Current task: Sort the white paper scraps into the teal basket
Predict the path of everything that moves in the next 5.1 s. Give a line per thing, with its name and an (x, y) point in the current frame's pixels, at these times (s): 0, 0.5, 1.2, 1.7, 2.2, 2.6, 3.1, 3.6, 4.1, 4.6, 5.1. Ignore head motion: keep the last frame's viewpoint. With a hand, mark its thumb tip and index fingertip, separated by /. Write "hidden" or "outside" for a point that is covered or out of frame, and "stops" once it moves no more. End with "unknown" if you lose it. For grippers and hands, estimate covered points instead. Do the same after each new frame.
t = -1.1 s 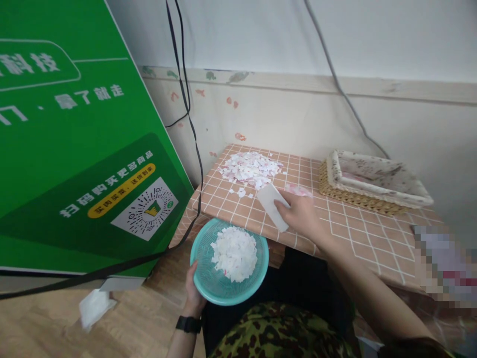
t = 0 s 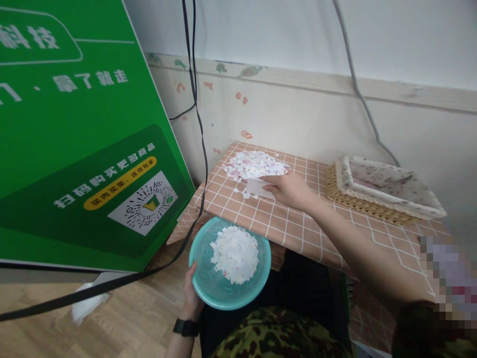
white plastic scraper: (259, 188) (259, 188) (260, 194) (268, 192) (278, 200) (294, 208) (292, 209) (303, 212) (299, 218) (304, 216) (299, 205)
right hand: (268, 187)/(261, 182) (267, 186)/(260, 182) (267, 189)/(257, 185) (272, 187)/(265, 186) (283, 194)/(280, 196) (300, 199)/(295, 197) (300, 199)/(296, 196) (311, 204)/(308, 195) (310, 211)/(306, 205) (313, 208)/(309, 201) (310, 199)/(307, 195)

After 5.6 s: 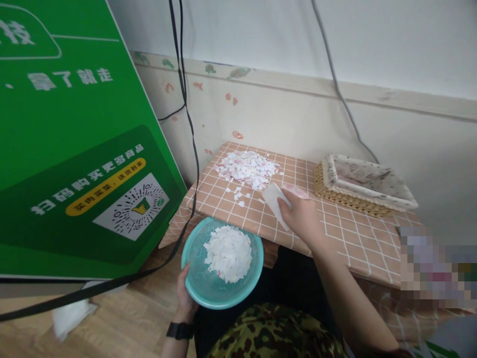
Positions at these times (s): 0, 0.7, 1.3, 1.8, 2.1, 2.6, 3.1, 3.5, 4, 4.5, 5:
teal plastic basket: (222, 263) (219, 265) (218, 265) (221, 263) (220, 261) (219, 261) (221, 263) (239, 279) (238, 280) (233, 267) (227, 268)
white plastic scraper: (277, 205) (238, 186) (249, 190) (244, 211) (239, 217) (224, 224) (258, 217) (347, 275) (335, 279) (279, 199) (275, 196)
small bunch of white paper scraps: (238, 196) (234, 199) (233, 204) (233, 211) (231, 216) (221, 235) hidden hidden hidden hidden hidden
left hand: (190, 265)/(196, 260) (186, 264)/(191, 259) (184, 263)/(190, 259) (185, 262)/(195, 254) (184, 260)/(190, 256) (184, 259)/(190, 254) (190, 267)/(196, 258) (208, 270)/(211, 268) (207, 268)/(210, 267) (205, 262)/(210, 259) (201, 266)/(206, 261)
right hand: (283, 200)/(279, 190) (243, 193)/(236, 182) (255, 198)/(249, 188) (257, 224)/(248, 211) (250, 224)/(239, 213) (242, 227)/(229, 218) (272, 227)/(262, 213) (359, 255)/(349, 249) (334, 240)/(344, 232) (288, 192)/(288, 187) (280, 203)/(276, 202)

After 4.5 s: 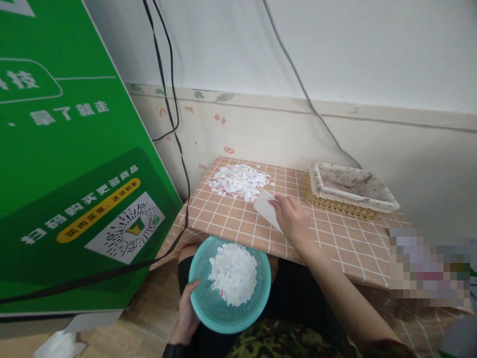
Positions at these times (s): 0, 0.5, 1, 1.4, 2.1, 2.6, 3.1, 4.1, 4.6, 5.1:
white plastic scraper: (268, 210) (265, 207) (261, 197) (258, 199) (253, 199) (259, 197) (256, 197) (257, 199) (246, 204) (241, 205)
small bunch of white paper scraps: hidden hidden (246, 199) (243, 201) (242, 205) (243, 207) (241, 206) (239, 208) (229, 208) (228, 210)
right hand: (276, 203)/(276, 198) (270, 214)/(267, 213) (266, 200)/(270, 206) (263, 199)/(269, 207) (259, 199)/(267, 209) (263, 197)/(272, 205) (260, 195)/(268, 204) (261, 198)/(270, 206) (251, 203)/(258, 213) (246, 212)/(249, 219)

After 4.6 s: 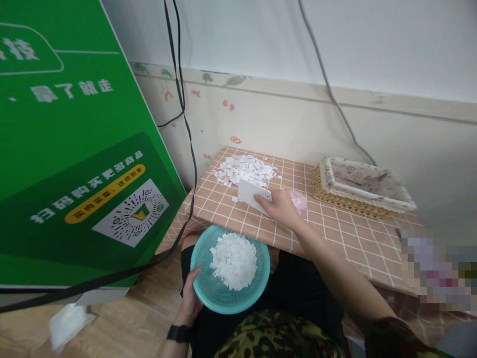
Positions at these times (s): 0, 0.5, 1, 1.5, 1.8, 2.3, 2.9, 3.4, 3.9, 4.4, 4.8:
white plastic scraper: (253, 196) (249, 196) (248, 206) (267, 210) (255, 215) (250, 212) (246, 228) (271, 196) (279, 196) (271, 199) (270, 192)
small bunch of white paper scraps: (236, 199) (234, 200) (233, 207) (236, 207) (238, 209) (235, 214) (232, 234) hidden hidden hidden hidden
left hand: (203, 267)/(209, 264) (203, 267)/(208, 264) (202, 268)/(207, 264) (203, 268)/(207, 263) (203, 268)/(208, 264) (200, 269)/(204, 265) (192, 259)/(201, 255) (193, 265)/(198, 259) (195, 269)/(200, 265) stops
right hand: (259, 195)/(266, 205) (254, 203)/(256, 211) (256, 217)/(249, 208) (274, 220)/(268, 214) (263, 225)/(256, 217) (255, 219)/(247, 214) (254, 232)/(244, 227) (277, 201)/(276, 203) (285, 201)/(282, 198) (278, 201)/(279, 207) (275, 196)/(277, 205)

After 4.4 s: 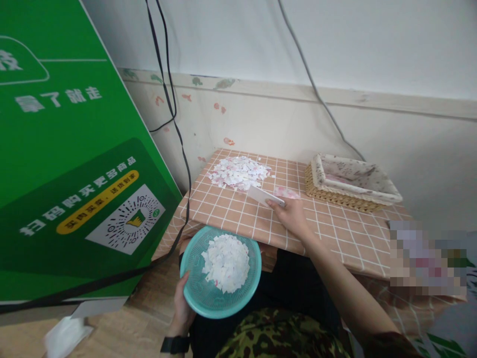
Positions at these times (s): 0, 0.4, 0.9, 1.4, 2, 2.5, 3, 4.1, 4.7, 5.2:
white plastic scraper: (265, 198) (263, 192) (256, 193) (254, 194) (253, 188) (251, 190) (264, 185) (248, 190) (251, 197) (234, 208)
right hand: (271, 200)/(272, 206) (268, 195)/(271, 204) (261, 195)/(267, 207) (259, 196)/(266, 208) (258, 189)/(265, 195) (255, 187)/(261, 193) (268, 183)/(278, 191) (254, 194)/(255, 199) (255, 204)/(250, 202) (242, 225)/(234, 209)

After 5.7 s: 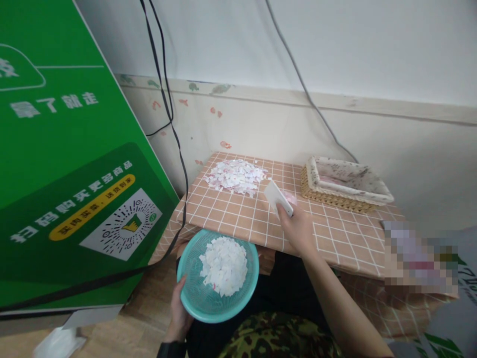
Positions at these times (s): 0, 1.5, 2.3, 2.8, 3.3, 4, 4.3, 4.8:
white plastic scraper: (278, 200) (273, 190) (271, 192) (270, 186) (273, 184) (278, 191) (274, 193) (253, 201)
right hand: (282, 205)/(279, 207) (279, 191)/(286, 200) (275, 192)/(286, 200) (278, 187)/(288, 194) (280, 184)/(289, 191) (282, 192)/(285, 200) (277, 198)/(276, 202) (258, 217)/(254, 203)

